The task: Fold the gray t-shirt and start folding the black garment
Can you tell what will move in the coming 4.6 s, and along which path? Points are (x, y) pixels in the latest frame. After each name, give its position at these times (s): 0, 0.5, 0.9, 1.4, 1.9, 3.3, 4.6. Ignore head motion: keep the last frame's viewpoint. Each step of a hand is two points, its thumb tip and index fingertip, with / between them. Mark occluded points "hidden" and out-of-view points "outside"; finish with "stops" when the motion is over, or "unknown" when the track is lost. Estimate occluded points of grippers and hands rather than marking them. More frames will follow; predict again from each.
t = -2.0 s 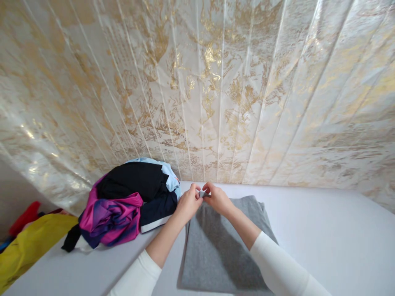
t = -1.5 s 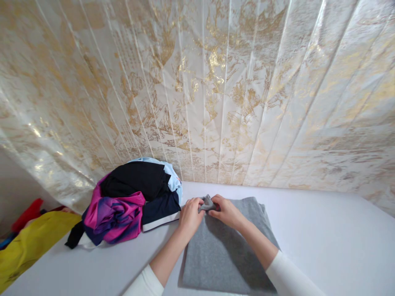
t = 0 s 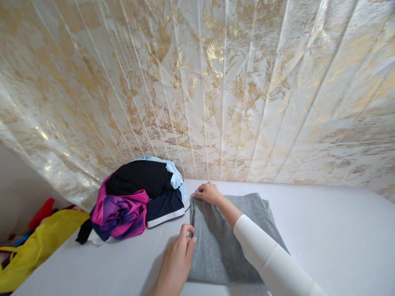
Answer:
gray t-shirt: (231, 240) (230, 242) (233, 240) (237, 241) (239, 238) (237, 243) (232, 239)
left hand: (191, 239)/(194, 235) (184, 250)/(189, 240) (208, 246)/(205, 222) (223, 224)/(221, 208) (260, 190)/(253, 193) (265, 200)/(267, 195) (195, 196)/(195, 193)
right hand: (194, 194)/(200, 197) (193, 193)/(196, 193) (211, 203)/(206, 194) (266, 238)/(260, 220) (273, 223)/(269, 215) (276, 216)/(274, 210) (261, 192)/(260, 193)

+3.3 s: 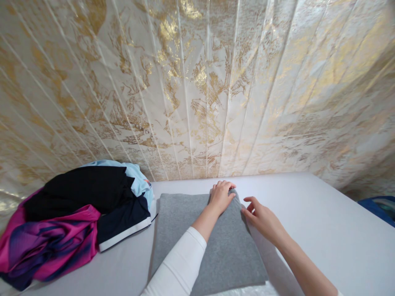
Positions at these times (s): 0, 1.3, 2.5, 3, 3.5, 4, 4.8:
gray t-shirt: (209, 245) (203, 242) (204, 216) outside (208, 274) (209, 240) (206, 245)
left hand: (234, 195)/(236, 189) (163, 202)/(164, 199) unknown
right hand: (243, 209)/(242, 203) (230, 188)/(229, 189) (227, 176)/(223, 182) outside (261, 240)/(246, 236) (238, 188)/(230, 190) (227, 181)/(226, 183)

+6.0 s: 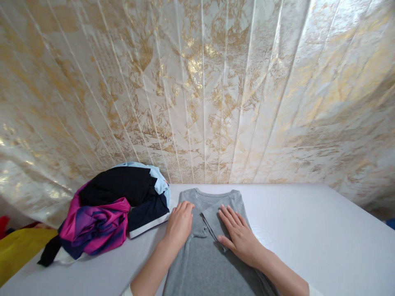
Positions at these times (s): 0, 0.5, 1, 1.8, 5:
gray t-shirt: (215, 253) (214, 248) (213, 249) (225, 294) outside
left hand: (190, 216)/(196, 211) (178, 198)/(188, 193) (185, 193)/(191, 193) (197, 280)/(209, 257) unknown
right hand: (219, 237)/(218, 212) (206, 203)/(208, 201) (211, 202)/(210, 200) (241, 243)/(236, 241) outside

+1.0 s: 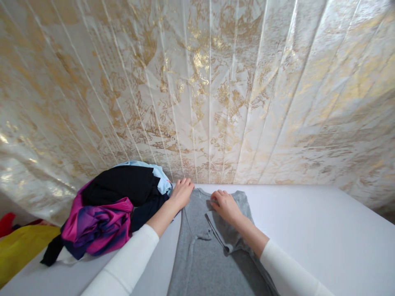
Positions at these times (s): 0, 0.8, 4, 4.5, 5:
gray t-shirt: (218, 250) outside outside outside outside
left hand: (189, 192)/(195, 192) (203, 284)/(215, 260) unknown
right hand: (216, 202)/(214, 200) (249, 247)/(243, 244) outside unknown

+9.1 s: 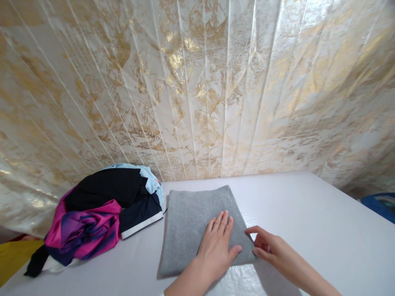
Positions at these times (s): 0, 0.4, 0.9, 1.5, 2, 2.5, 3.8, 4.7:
left hand: (241, 247)/(233, 218) (259, 258)/(248, 226) (254, 259)/(245, 225) (258, 258)/(251, 229) (244, 233)/(232, 210) (249, 234)/(236, 210) (163, 262)/(172, 244) (191, 218)/(187, 204)
right hand: (256, 247)/(246, 235) (231, 190)/(233, 193) (227, 186)/(227, 191) (233, 189)/(229, 183) (233, 191)/(229, 189) (230, 190)/(228, 185) (174, 194)/(167, 191) (211, 215)/(213, 202)

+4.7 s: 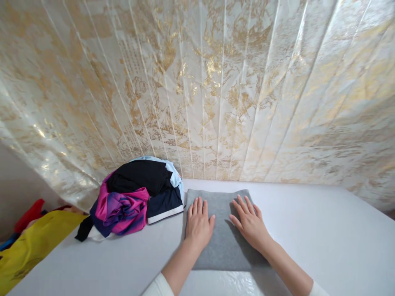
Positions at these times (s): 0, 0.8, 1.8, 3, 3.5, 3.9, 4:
gray t-shirt: (223, 230) (226, 229) (226, 197) (242, 252) (239, 247) (242, 242) (244, 241)
left hand: (211, 214)/(208, 200) (192, 243)/(190, 247) (218, 211)/(224, 191) (273, 295)/(281, 289) (294, 295)/(297, 288) (260, 222)/(263, 215) (255, 213)/(259, 207)
right hand: (231, 214)/(232, 202) (217, 241)/(219, 215) (234, 165)/(232, 165) (275, 216)/(271, 210) (266, 204)/(265, 204) (271, 208)/(258, 195) (272, 207)/(258, 195)

